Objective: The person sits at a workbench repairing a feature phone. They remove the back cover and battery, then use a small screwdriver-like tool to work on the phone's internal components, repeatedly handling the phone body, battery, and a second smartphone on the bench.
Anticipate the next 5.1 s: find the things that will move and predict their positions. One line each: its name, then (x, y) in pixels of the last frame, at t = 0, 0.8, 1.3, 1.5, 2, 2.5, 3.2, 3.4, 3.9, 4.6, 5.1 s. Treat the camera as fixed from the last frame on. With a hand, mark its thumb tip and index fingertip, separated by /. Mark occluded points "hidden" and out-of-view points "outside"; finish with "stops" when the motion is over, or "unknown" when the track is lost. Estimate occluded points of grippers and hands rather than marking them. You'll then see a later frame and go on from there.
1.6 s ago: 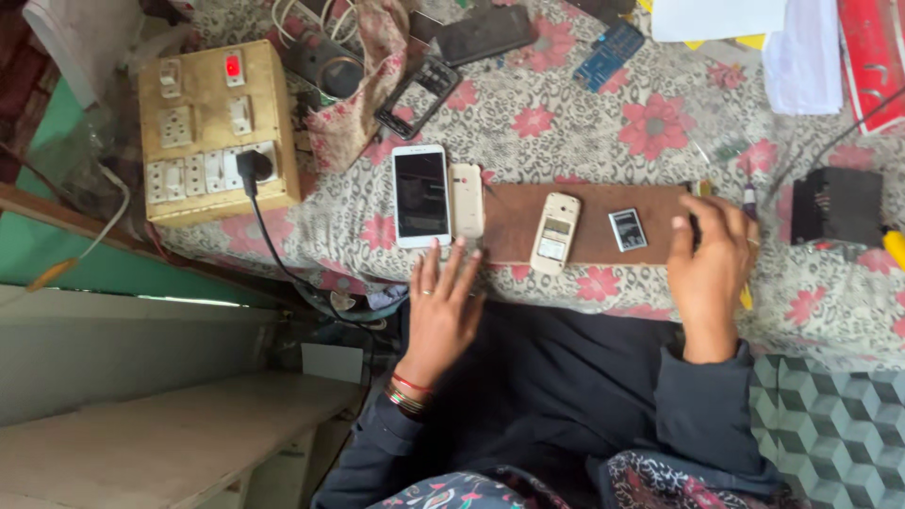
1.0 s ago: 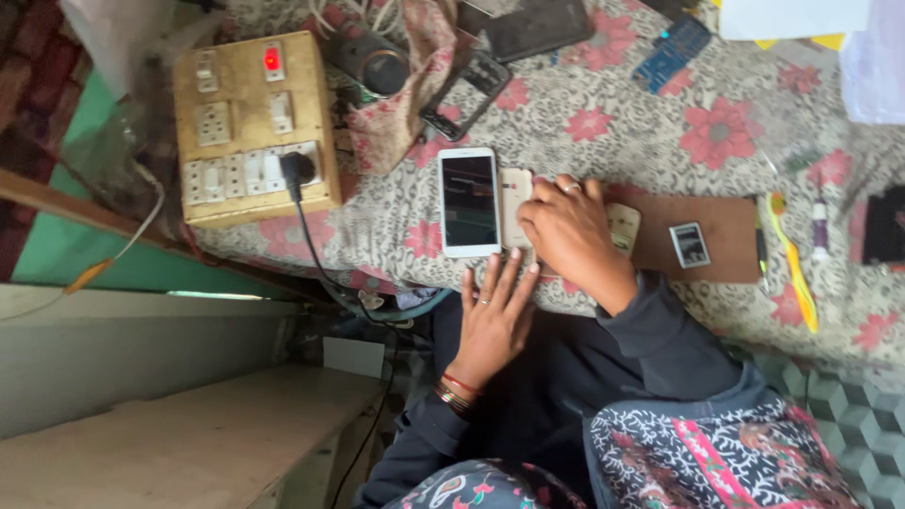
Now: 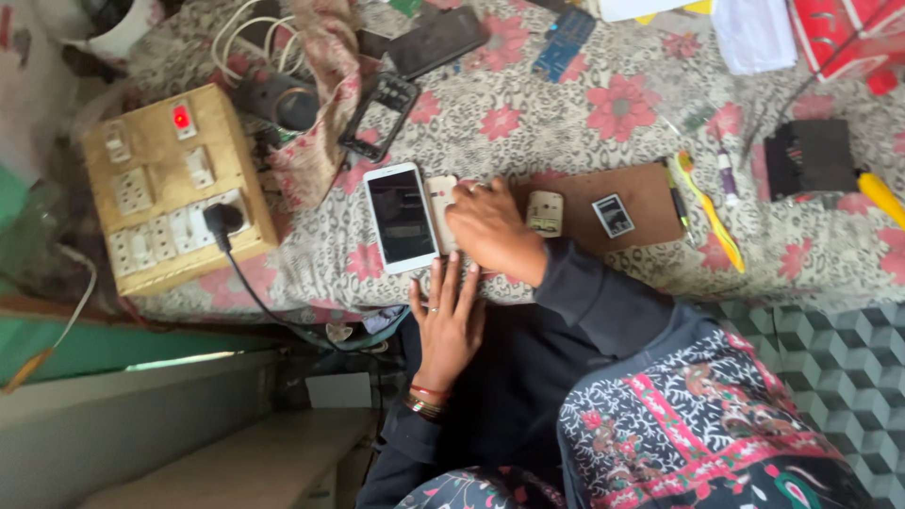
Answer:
left hand: (480, 302)/(472, 264) (479, 302)/(470, 267) (481, 306)/(470, 267) (499, 311)/(483, 270) (563, 270)/(560, 230) (555, 278)/(558, 239) stops
right hand: (461, 227)/(461, 227) (453, 229)/(455, 226) (501, 182)/(507, 173) (564, 180)/(571, 170) (586, 189)/(577, 187) (538, 188)/(534, 188) (541, 185)/(532, 182) (543, 188)/(535, 187) (546, 191)/(540, 189) (685, 184)/(684, 167) (680, 213)/(668, 141)

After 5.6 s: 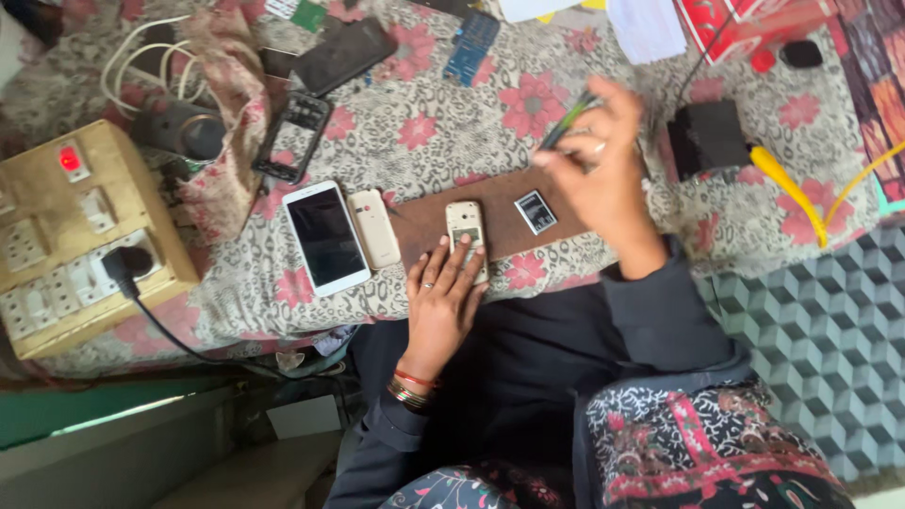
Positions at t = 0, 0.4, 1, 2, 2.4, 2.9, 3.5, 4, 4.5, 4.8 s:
green and black screwdriver: (568, 122) (462, 172) (453, 174) (448, 172) (432, 180) (437, 176) (436, 181) (434, 179) (437, 174) (439, 169)
right hand: (539, 158)/(595, 87) (455, 200)/(471, 141) (450, 201)/(456, 144) (442, 189)/(451, 145) (433, 194)/(429, 157) (435, 194)/(440, 154) (437, 200)/(435, 158) (433, 198)/(430, 157) (444, 199)/(434, 145) (439, 197)/(434, 145)

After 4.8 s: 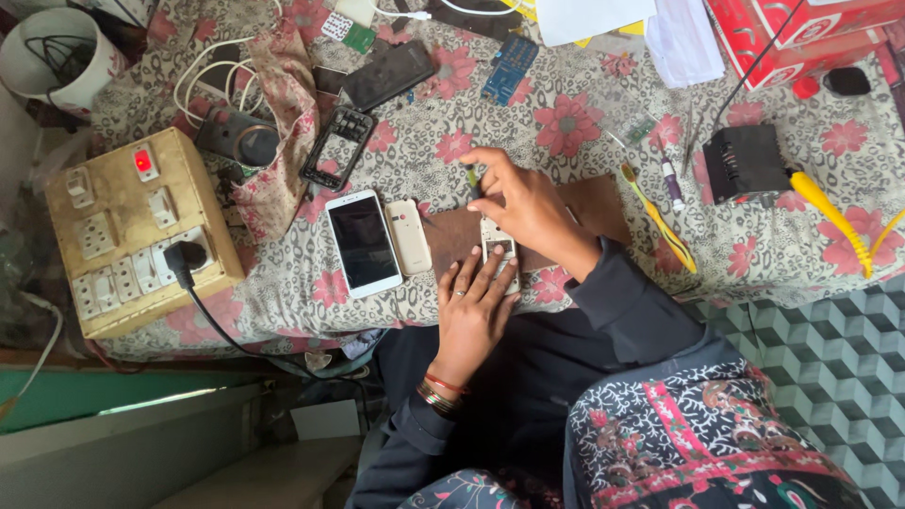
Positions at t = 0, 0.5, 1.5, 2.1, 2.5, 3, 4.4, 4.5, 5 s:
green and black screwdriver: (474, 181) (475, 188) (543, 179) (760, 281) (773, 296) (684, 317) (546, 289) stops
left hand: (517, 295)/(513, 260) (520, 296)/(516, 260) (528, 302)/(520, 262) (419, 234)/(420, 223) (425, 220)/(416, 205) (514, 230)/(506, 220) (502, 205)/(500, 199) (499, 204)/(498, 200) (489, 211)/(490, 208)
right hand: (472, 208)/(470, 158) (476, 211)/(472, 165) (517, 199)/(564, 162) (722, 293)/(812, 270) (735, 308)/(826, 288) (669, 323)/(725, 282) (534, 309)/(553, 264) (532, 308)/(552, 263) (530, 310)/(547, 274)

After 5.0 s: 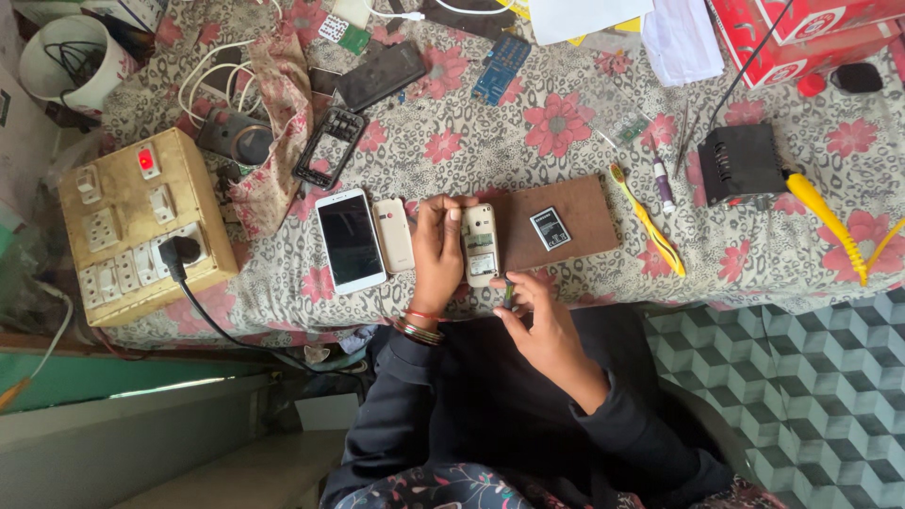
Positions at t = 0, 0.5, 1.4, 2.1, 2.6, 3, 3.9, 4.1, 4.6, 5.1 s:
green and black screwdriver: (509, 296) (506, 298) (514, 308) (511, 304) (526, 206) (476, 169) stops
left hand: (455, 211)/(457, 208) (462, 212)/(465, 203) (483, 203)/(483, 200) (476, 203)/(479, 193) (464, 229)/(468, 204) (456, 224)/(461, 201) stops
right hand: (498, 311)/(513, 275) (495, 311)/(505, 279) (501, 323)/(500, 283) (503, 323)/(504, 280) (507, 236)/(538, 181) (472, 189)/(485, 138) (468, 189)/(477, 141) (468, 191)/(477, 142) (467, 193)/(484, 148) (461, 191)/(477, 156)

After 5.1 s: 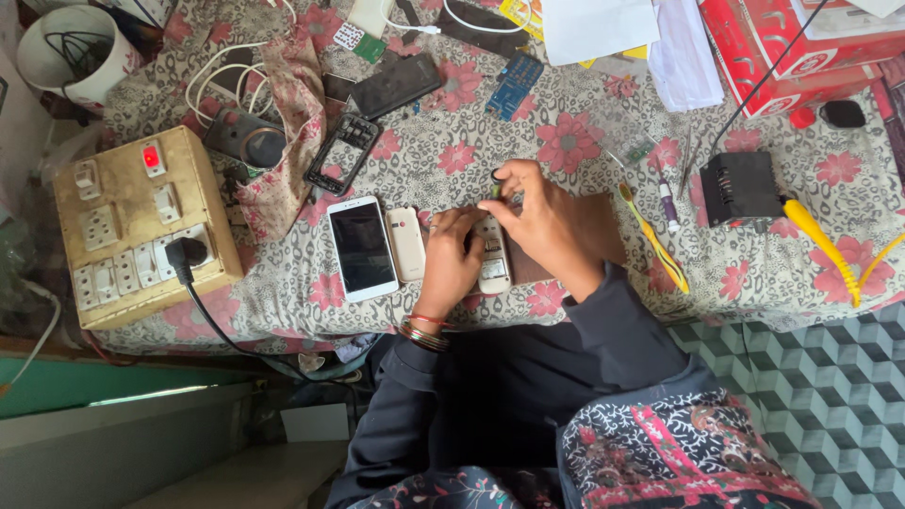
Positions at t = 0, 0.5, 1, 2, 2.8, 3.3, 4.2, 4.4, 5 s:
right hand: (486, 203)/(504, 169) (486, 201)/(505, 163) (485, 198)/(508, 159) (488, 199)/(500, 159) (487, 200)/(522, 152) (480, 205)/(497, 166) (500, 208)/(522, 175) stops

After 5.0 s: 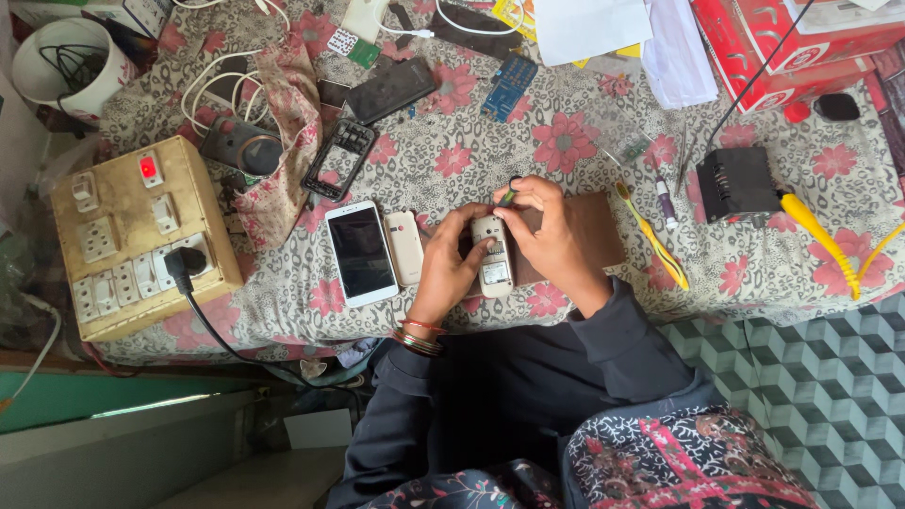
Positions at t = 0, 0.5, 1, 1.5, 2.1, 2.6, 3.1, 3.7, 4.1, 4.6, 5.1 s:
green and black screwdriver: (508, 197) (507, 199) (508, 199) (508, 199) (507, 198) (503, 195) (498, 194) (503, 189) (507, 192) (500, 206) (624, 249)
left hand: (493, 242)/(484, 208) (492, 242)/(482, 209) (491, 244)/(478, 208) (491, 244)/(480, 209) (491, 243)/(477, 207) (491, 246)/(484, 207) (491, 245)/(478, 204) (494, 247)/(483, 208) (495, 250)/(488, 214) (499, 251)/(483, 220) (465, 238)/(460, 223)
right hand: (501, 213)/(518, 182) (499, 215)/(518, 183) (500, 216)/(520, 185) (499, 215)/(519, 185) (499, 215)/(518, 185) (498, 214)/(511, 179) (483, 211)/(505, 175) (489, 207)/(511, 167) (498, 211)/(515, 171) (487, 221)/(505, 187) (600, 263)/(658, 222)

